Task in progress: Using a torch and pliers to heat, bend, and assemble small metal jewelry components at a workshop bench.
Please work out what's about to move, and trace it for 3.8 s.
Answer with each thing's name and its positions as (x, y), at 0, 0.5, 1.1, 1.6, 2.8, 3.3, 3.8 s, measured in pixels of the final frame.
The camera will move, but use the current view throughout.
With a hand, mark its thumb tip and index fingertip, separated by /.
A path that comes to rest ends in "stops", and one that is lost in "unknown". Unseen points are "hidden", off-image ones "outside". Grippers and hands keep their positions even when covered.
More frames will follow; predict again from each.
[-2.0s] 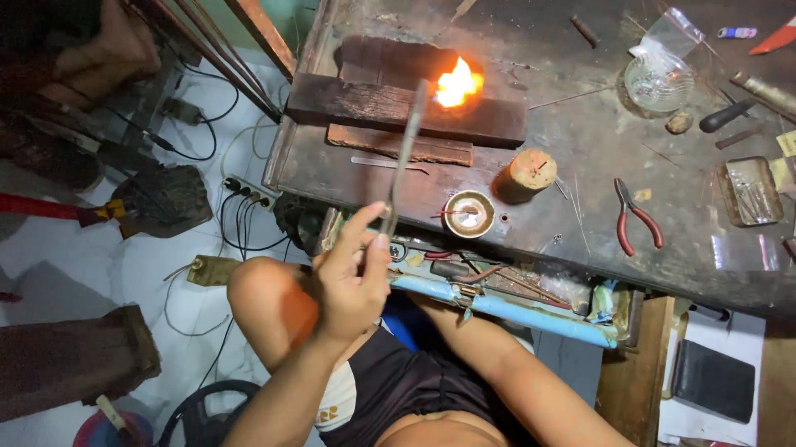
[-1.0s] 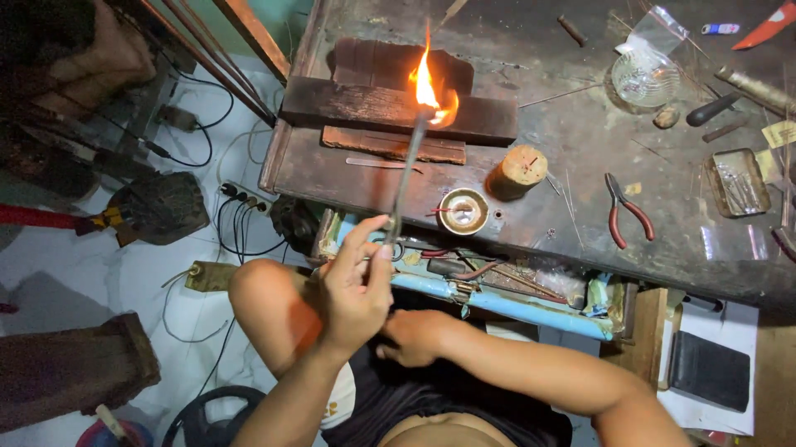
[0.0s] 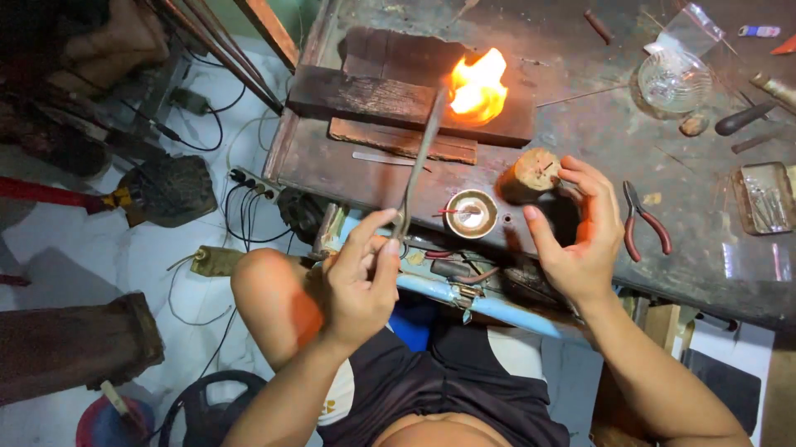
right hand: (527, 203)/(562, 173) (529, 201)/(562, 170) (531, 202)/(562, 173) (532, 200)/(564, 170) (380, 376)/(354, 331) (377, 378)/(353, 328) (377, 373)/(359, 323)

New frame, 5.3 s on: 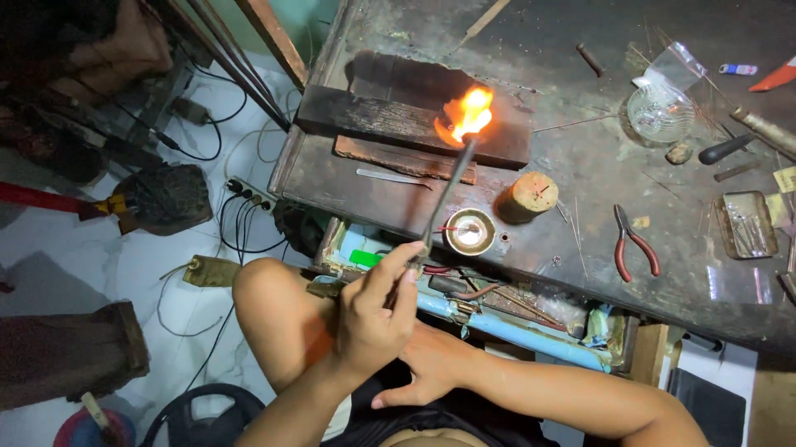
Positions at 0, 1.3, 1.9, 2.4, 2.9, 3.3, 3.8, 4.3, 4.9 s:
gas torch: (427, 240) (398, 246) (422, 232) (376, 234) (432, 233) (378, 226) (456, 247) (368, 215) (430, 249)
left hand: (411, 275)/(416, 244) (386, 281)/(386, 250) (410, 259)/(416, 223) (370, 270)/(361, 232) (410, 274)/(416, 241) (372, 263)/(364, 227) (431, 294)/(447, 258) (364, 246)/(353, 210) (409, 294)/(413, 262)
right hand: (383, 402)/(363, 344) (385, 405)/(364, 335) (394, 403)/(374, 336) (391, 404)/(367, 334) (395, 402)/(374, 341) (395, 408)/(368, 337) (401, 408)/(385, 371) (391, 405)/(366, 332) (398, 406)/(381, 357)

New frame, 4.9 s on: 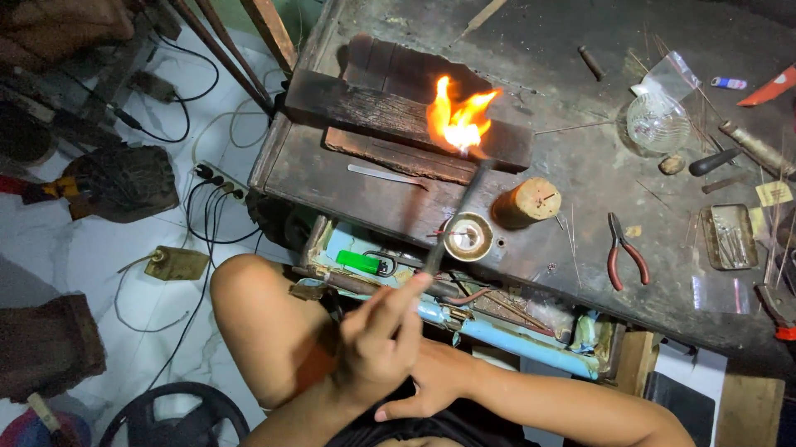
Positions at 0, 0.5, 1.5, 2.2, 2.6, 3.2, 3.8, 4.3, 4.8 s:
gas torch: (434, 258) (389, 226) (396, 230) (364, 234) (375, 228) (375, 220) (379, 222) (387, 219) (449, 245)
left hand: (410, 304)/(417, 273) (384, 262)/(382, 234) (392, 269)/(388, 239) (359, 266)/(347, 232) (366, 263)/(357, 227) (365, 263)/(358, 226) (369, 264)/(360, 226) (376, 258)/(370, 220) (426, 288)/(441, 256)
right hand: (390, 415)/(372, 363) (384, 414)/(358, 340) (385, 416)/(361, 340) (382, 405)/(360, 332) (430, 358)/(415, 317) (548, 225)/(576, 202) (546, 220)/(572, 199) stops

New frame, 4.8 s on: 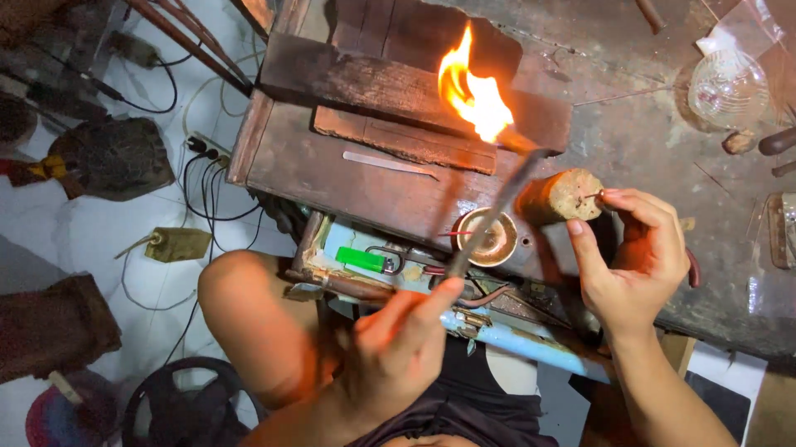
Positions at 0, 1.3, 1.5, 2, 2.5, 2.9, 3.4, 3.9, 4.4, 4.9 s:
gas torch: (460, 261) (466, 261) (466, 260) (462, 258) (458, 254) (397, 234) (394, 232) (344, 227) (2, 28) (223, 57)
left hand: (432, 310)/(449, 280) (444, 307)/(479, 275) (444, 306)/(481, 273) (441, 303)/(474, 271) (436, 299)/(470, 268) (388, 273)/(379, 234) (385, 272)/(377, 229) (336, 271)/(334, 256) outside (227, 52)/(230, 37)
right hand: (577, 222)/(614, 200) (574, 222)/(613, 200) (573, 223)/(612, 200) (574, 222)/(612, 202) (577, 222)/(613, 202) (577, 222)/(616, 199) (579, 221)/(615, 200) (576, 224)/(630, 177) (567, 227)/(616, 164) (571, 219)/(622, 160)

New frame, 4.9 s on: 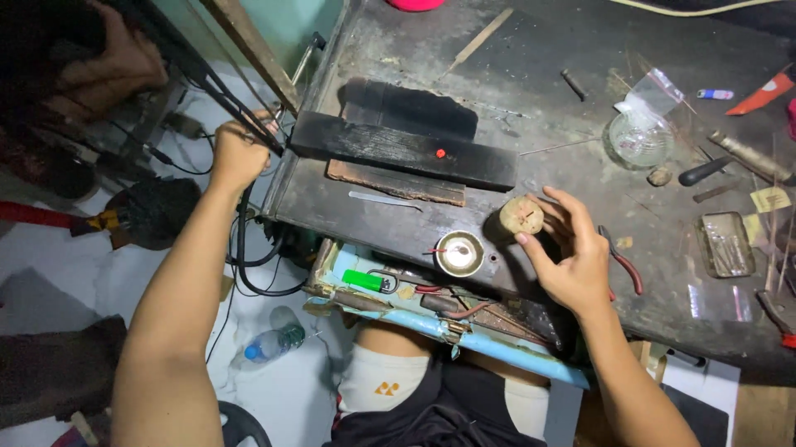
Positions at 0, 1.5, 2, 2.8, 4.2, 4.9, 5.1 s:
light blue tool drawer: (453, 315) (441, 310) (446, 342) stops
metal tweezers: (384, 200) (384, 200) (384, 200) (413, 143) (473, 228) (505, 260) (504, 264)
small metal jewelry piece: (440, 153) (440, 153) (440, 153) (443, 151) (472, 190) (492, 224) (492, 224)
left hand: (267, 127)/(270, 118) (442, 347)/(450, 327) (424, 345)/(436, 318) (400, 138)/(413, 138) (479, 246)/(475, 242) (511, 287)/(498, 276) (511, 290)/(499, 279)
right hand: (519, 233)/(547, 186) (513, 237)/(527, 198) (515, 239)/(530, 202) (513, 234)/(528, 196) (516, 233)/(533, 194) stops

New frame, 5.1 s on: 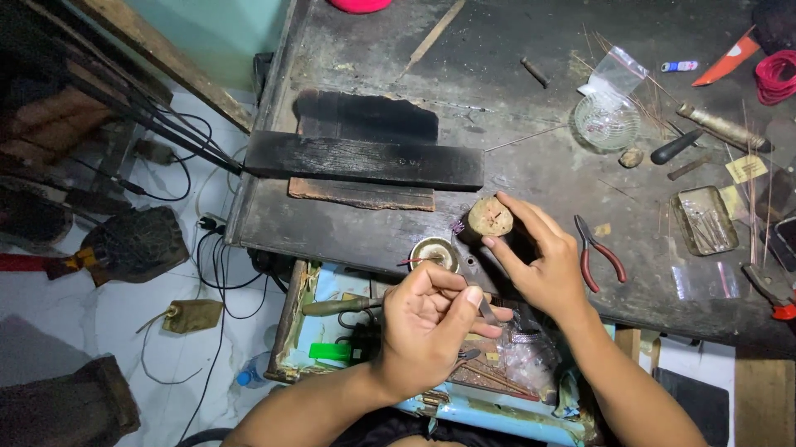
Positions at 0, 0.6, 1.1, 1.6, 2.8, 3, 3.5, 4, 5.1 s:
metal tweezers: (466, 273) (397, 238) (378, 238) outside hidden hidden (323, 43) (337, 113) (361, 247)
small metal jewelry piece: (455, 230) hidden hidden hidden hidden hidden (355, 24) hidden (396, 245)
left hand: (476, 300)/(463, 289) (399, 228)/(401, 230) (377, 236)/(383, 234) outside outside outside (312, 56)/(314, 53) (324, 105)/(330, 99) (361, 262)/(366, 256)
right hand: (490, 243)/(500, 195) (484, 235)/(494, 194) (482, 234)/(493, 193) (485, 235)/(495, 191) (479, 239)/(490, 196) (480, 239)/(492, 195) (477, 243)/(490, 197) (482, 245)/(494, 199) (513, 383)/(541, 397)

